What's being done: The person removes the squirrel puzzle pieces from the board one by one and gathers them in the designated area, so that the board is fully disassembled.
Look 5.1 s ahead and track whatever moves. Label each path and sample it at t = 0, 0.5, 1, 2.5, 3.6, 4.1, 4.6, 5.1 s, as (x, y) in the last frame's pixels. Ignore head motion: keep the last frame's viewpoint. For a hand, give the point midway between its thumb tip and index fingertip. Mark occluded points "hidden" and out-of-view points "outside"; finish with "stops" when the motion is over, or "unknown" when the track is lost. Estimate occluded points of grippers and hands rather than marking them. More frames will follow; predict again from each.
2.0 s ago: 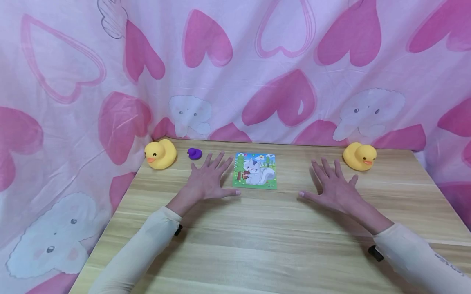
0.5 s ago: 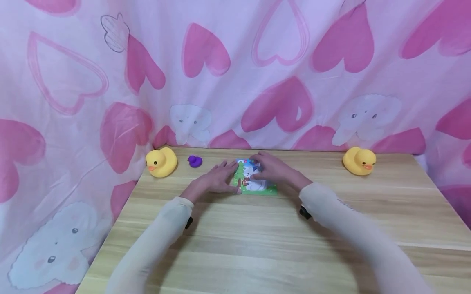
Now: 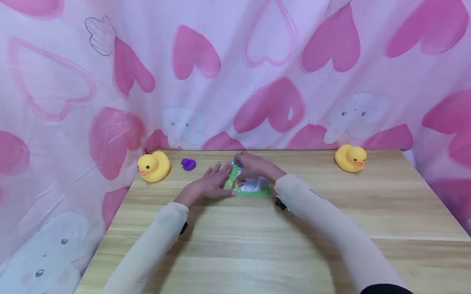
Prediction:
puzzle piece with green treetop and sky: (236, 167) (237, 166) (236, 166) (238, 166) (265, 160) (277, 166) (274, 166) hidden
right hand: (235, 174) (237, 172) (238, 172) (236, 170) (267, 160) (278, 166) (274, 165) (249, 167)

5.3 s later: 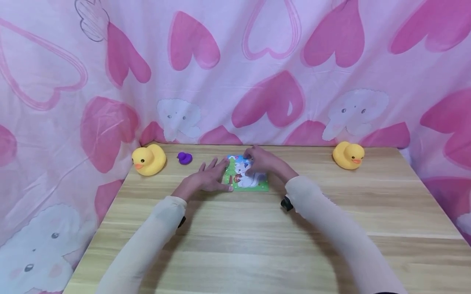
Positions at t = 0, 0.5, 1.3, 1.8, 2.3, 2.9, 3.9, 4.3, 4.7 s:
puzzle piece with blue sky and squirrel ears: (245, 162) (246, 161) (246, 160) (246, 162) (248, 161) (281, 159) (288, 166) hidden hidden
right hand: (245, 166) (245, 166) (247, 164) (246, 165) (248, 165) (284, 160) (281, 159) (259, 164) (258, 165)

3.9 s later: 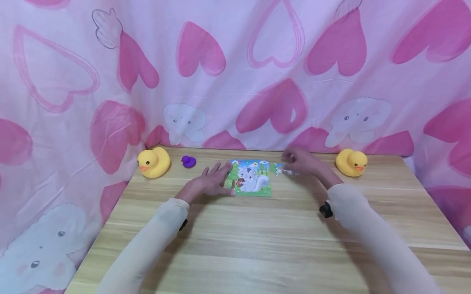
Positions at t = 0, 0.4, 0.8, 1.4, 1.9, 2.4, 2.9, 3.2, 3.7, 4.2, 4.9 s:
puzzle piece with cloud and small trees: (263, 167) (263, 166) (262, 167) (262, 166) (262, 165) (280, 156) (306, 167) (308, 170) stops
right hand: (283, 164) (262, 168) (261, 169) (261, 169) (263, 167) (283, 157) (309, 166) (312, 170) (312, 171) (310, 167) (254, 171)

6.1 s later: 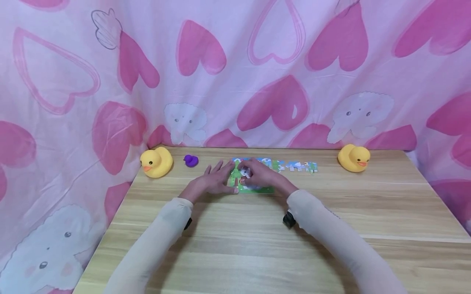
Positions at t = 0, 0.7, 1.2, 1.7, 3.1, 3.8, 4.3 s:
puzzle piece with tree and squirrel cheek: (239, 174) (240, 174) (240, 174) (240, 173) (281, 176) (281, 179) (279, 180)
right hand: (241, 176) (241, 176) (240, 176) (241, 175) (278, 180) (282, 183) (277, 180)

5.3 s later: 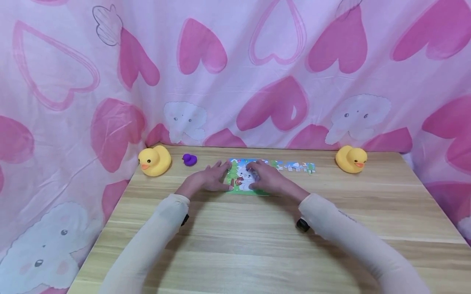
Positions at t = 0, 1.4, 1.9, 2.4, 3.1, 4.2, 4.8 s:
puzzle piece with white squirrel face: (248, 176) (248, 175) (248, 175) (249, 173) (291, 175) (294, 182) hidden
right hand: (248, 178) (248, 175) (250, 173) (252, 173) (293, 175) (288, 176) (260, 178)

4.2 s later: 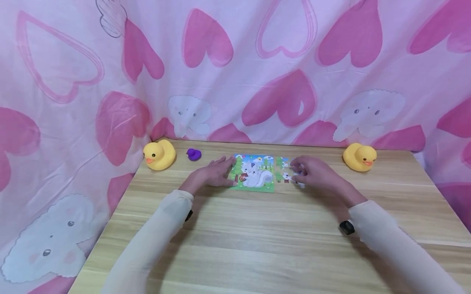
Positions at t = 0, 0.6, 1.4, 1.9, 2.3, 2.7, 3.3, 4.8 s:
puzzle piece with white squirrel tail: (266, 173) (265, 173) (267, 173) (266, 171) (277, 174) (311, 177) (318, 181) (319, 181)
right hand: (294, 174) (265, 175) (262, 176) (263, 174) (278, 173) (311, 178) (321, 183) (244, 178)

